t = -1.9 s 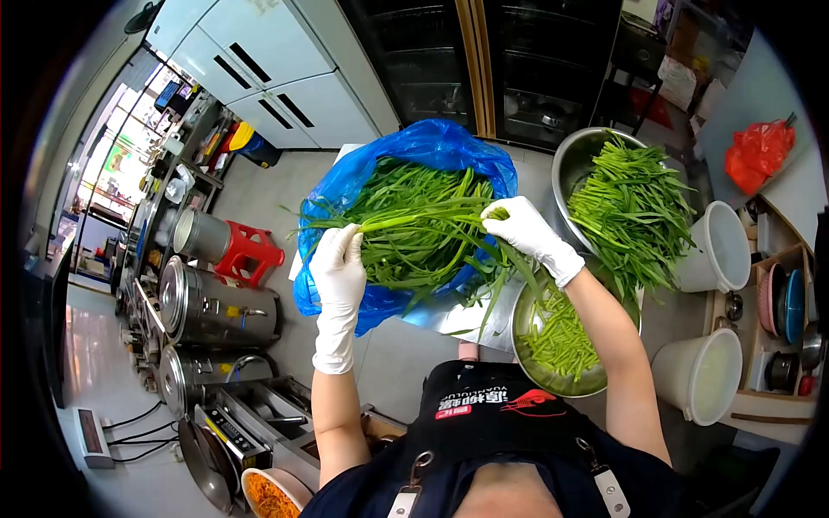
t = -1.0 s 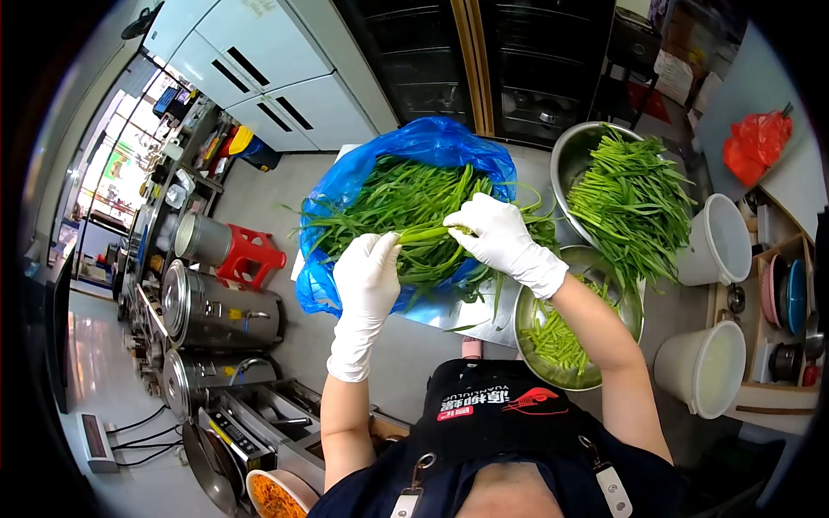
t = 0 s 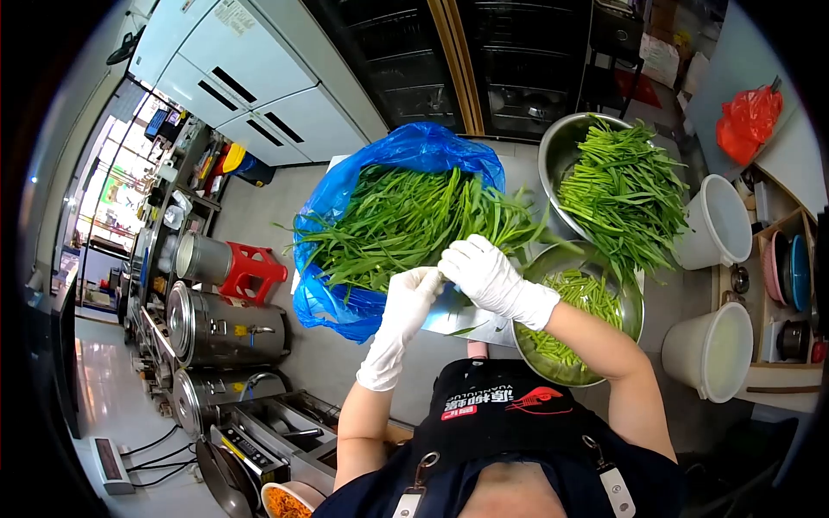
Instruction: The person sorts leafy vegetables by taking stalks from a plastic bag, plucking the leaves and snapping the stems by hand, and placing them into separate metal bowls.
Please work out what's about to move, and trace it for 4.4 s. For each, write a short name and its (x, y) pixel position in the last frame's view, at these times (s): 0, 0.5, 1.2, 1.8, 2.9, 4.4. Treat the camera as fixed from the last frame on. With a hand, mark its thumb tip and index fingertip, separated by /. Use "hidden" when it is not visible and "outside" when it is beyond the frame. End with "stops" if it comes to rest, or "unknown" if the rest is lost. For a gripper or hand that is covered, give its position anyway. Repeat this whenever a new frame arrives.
bunch of green leaves: (497, 223) (600, 283) (620, 319) (571, 312) (548, 302) (502, 265)
leafy green stalk: (439, 268) (536, 276) hidden hidden hidden hidden
leafy green stalk: hidden hidden (451, 235) (431, 199) (460, 201) (448, 217)
left hand: (439, 271)/(444, 285) (528, 281)/(528, 291) (438, 272)/(433, 268) (412, 248)/(413, 240) (387, 214)/(395, 187) (426, 228)/(427, 219)
right hand: (450, 278)/(449, 269) (539, 281)/(540, 272) (613, 258)/(610, 259) (544, 253)/(543, 252) (515, 255)/(519, 253) (465, 198)/(463, 204)

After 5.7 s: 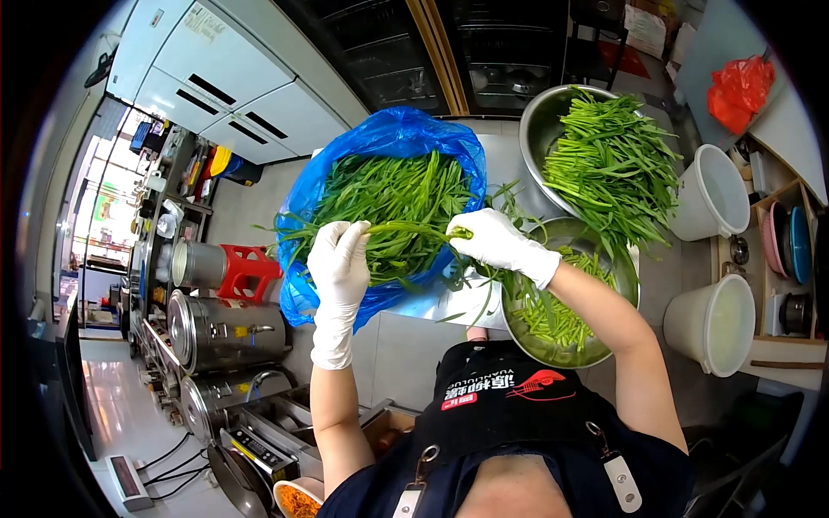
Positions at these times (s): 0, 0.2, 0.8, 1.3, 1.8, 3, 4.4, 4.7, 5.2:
bunch of green leaves: (514, 281) (513, 280) (524, 251) (502, 291) (562, 303) (530, 245) (549, 222) (567, 227) (491, 255)
leafy green stalk: (408, 228) (410, 225) (414, 236) (431, 242) (521, 250) hidden hidden hidden hidden
leafy green stalk: hidden hidden hidden hidden hidden (453, 177) (390, 125) (406, 186) (403, 194)
left hand: (366, 235)/(364, 224) (368, 233)/(365, 226) (364, 245)/(364, 239) (417, 238)/(418, 232) (506, 260)/(513, 248) (449, 204)/(451, 195) (286, 76)/(295, 68) (313, 137)/(323, 133) (375, 164)/(382, 164)
right hand: (454, 245)/(454, 236) (453, 240)/(455, 230) (489, 188)/(488, 192) (441, 243)/(442, 254) (537, 245)/(528, 253) (504, 169)/(496, 170) (547, 143)/(542, 145) (549, 150)/(542, 150) (416, 190)/(417, 179)

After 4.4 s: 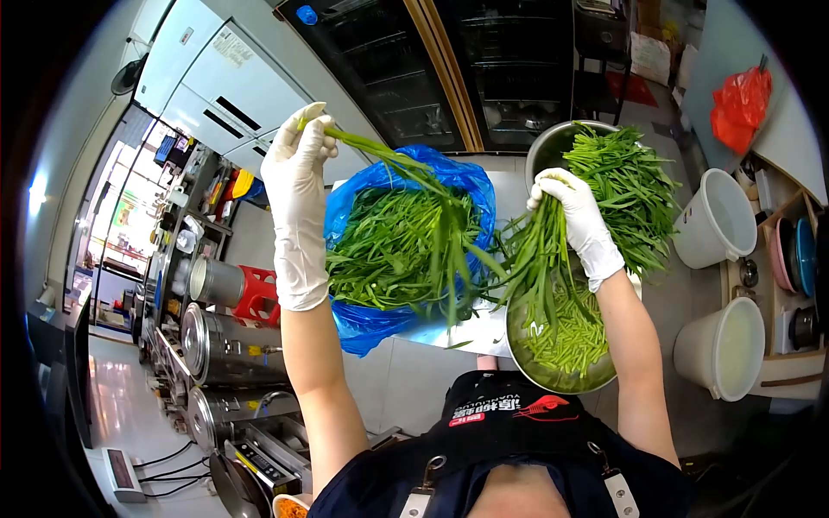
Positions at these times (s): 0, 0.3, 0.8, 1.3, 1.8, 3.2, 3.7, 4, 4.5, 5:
bunch of green leaves: (544, 253) (560, 256) (492, 282) (476, 272) (561, 256) (537, 288) (513, 300) (518, 299) (521, 297) (509, 282)
leafy green stalk: (402, 166) (416, 219) (414, 227) (429, 226) (410, 240) (396, 247) (422, 236) (430, 238) (440, 236) (452, 246)
left hand: (315, 120)/(322, 113) (336, 173)/(345, 169) (390, 199)/(396, 200) (427, 217)/(428, 214) (335, 220)/(341, 213) (324, 260)/(326, 250) (387, 219)/(390, 210) (397, 219)/(401, 214) (403, 235)/(409, 228) (440, 237)/(447, 234)
right hand: (542, 180)/(537, 182) (543, 186)/(537, 187) (425, 223)/(426, 213) (429, 222)/(433, 218) (521, 197)/(515, 199) (514, 226)/(510, 232) (453, 258)/(452, 248) (462, 258)/(463, 247) (488, 234)/(484, 242) (470, 231)/(468, 237)

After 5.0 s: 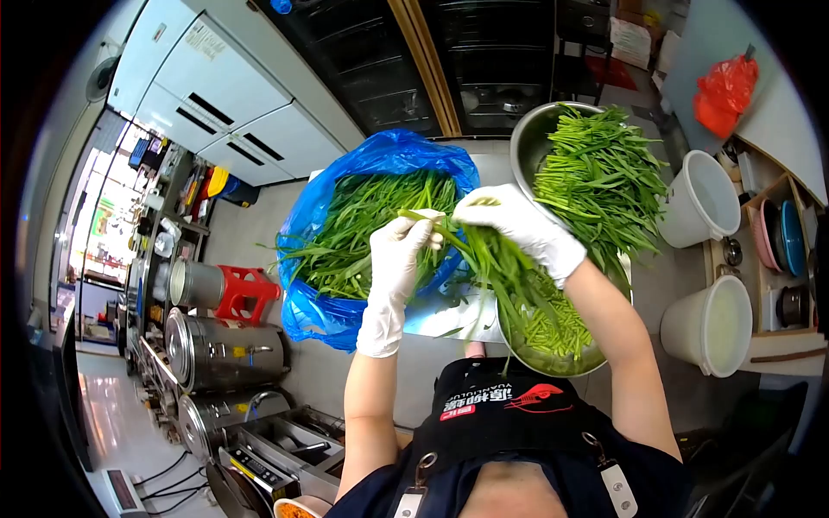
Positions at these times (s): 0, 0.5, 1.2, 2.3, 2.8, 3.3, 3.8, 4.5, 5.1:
bunch of green leaves: (503, 265) (493, 280) (672, 144) (602, 156) (602, 156) (602, 156) (602, 156) hidden hidden
leafy green stalk: (443, 231) (460, 220) (547, 306) hidden hidden hidden hidden hidden hidden
leafy green stalk: hidden hidden hidden (428, 222) (448, 208) (457, 235) (453, 236) (461, 246) (500, 261)
bunch of green leaves: hidden hidden hidden hidden hidden hidden (516, 271) (530, 253) (519, 264)
left hand: (429, 222)/(436, 219) (457, 217)/(463, 211) (550, 311)/(546, 304) (431, 255)/(422, 253) (451, 245)/(458, 241) (408, 217)/(433, 195) (392, 237)/(406, 221) (422, 259)/(423, 249) (497, 257)/(504, 260)
right hand: (462, 214)/(459, 221) (471, 228)/(466, 227) (606, 119)/(601, 114) (494, 201)/(495, 184) (462, 228)/(459, 228) (478, 252)/(471, 254) (499, 247)/(498, 244) (520, 204)/(516, 206) (504, 253)/(504, 250)

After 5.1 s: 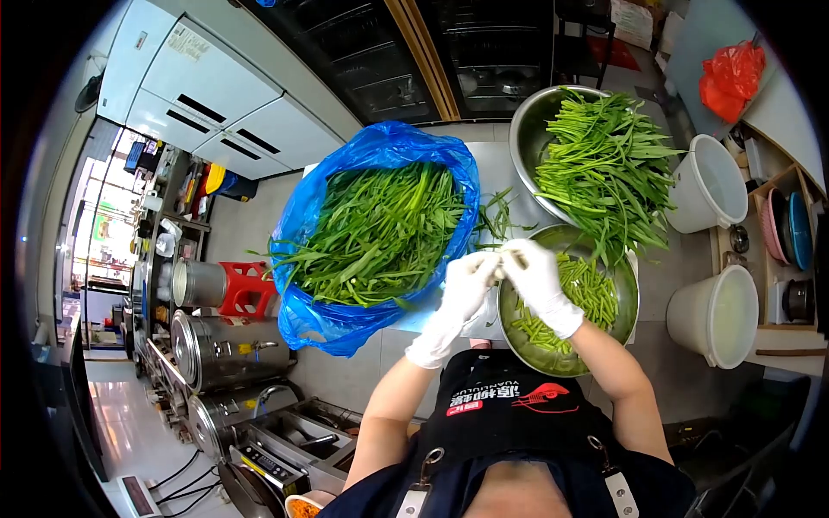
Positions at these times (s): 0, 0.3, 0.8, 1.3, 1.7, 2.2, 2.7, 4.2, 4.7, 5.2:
bunch of green leaves: (521, 265) (613, 253) (595, 271) (544, 253) (499, 246) (471, 247) (518, 222) (622, 298) (597, 282) (567, 283)
leafy green stalk: hidden hidden (418, 202) (336, 173) (373, 222) (409, 236) (451, 238) hidden hidden hidden
leafy green stalk: hidden hidden hidden hidden hidden hidden hidden (441, 193) (405, 201) (362, 189)
left hand: (497, 258)/(504, 261) (507, 241)/(498, 241) (419, 185)/(415, 179) (290, 160)/(297, 149) (312, 207)/(323, 198) (364, 218)/(357, 197) (393, 260)/(402, 241) (443, 201)/(434, 193) (406, 196)/(407, 191) (306, 147)/(324, 135)
right hand: (504, 254)/(505, 251) (616, 240)/(607, 236) (598, 267)/(586, 267) (542, 248)/(531, 251) (479, 255)/(472, 247) (458, 252)/(457, 246) (501, 226)/(502, 226) (622, 246)/(614, 249) (600, 238)/(590, 240) (540, 237)/(538, 240)

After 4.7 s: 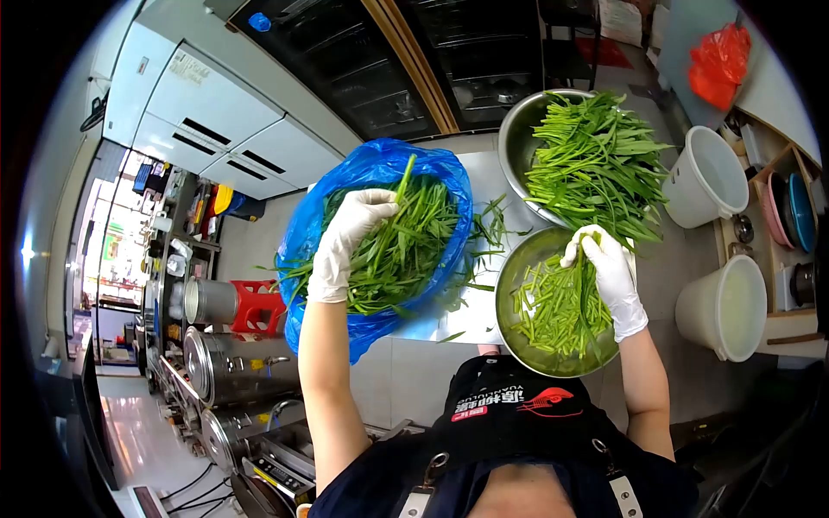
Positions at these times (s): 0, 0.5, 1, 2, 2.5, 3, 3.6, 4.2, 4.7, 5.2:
bunch of green leaves: (584, 278) (551, 281) (488, 270) (501, 267) (525, 278) (531, 266) (505, 280) (498, 261) (626, 275) (574, 304)
leafy green stalk: (396, 214) (351, 204) (389, 232) (422, 231) (431, 232) (414, 242) (427, 248) (460, 285) hidden hidden
left hand: (396, 208)/(398, 204) (299, 168)/(315, 157) (340, 194)/(349, 190) (369, 229)/(369, 206) (374, 230)/(374, 223) (365, 248)/(368, 241) (397, 255)/(393, 249) (453, 275)/(458, 286) (461, 244)/(458, 245) (407, 220)/(406, 215)
right hand: (583, 236)/(574, 238) (521, 238)/(520, 242) (461, 266)/(457, 260) (484, 254)/(484, 249) (494, 248)/(496, 254) (511, 214)/(509, 220) (488, 220)/(485, 224) (464, 285)/(461, 274) (636, 232)/(629, 233) (567, 242)/(561, 244)

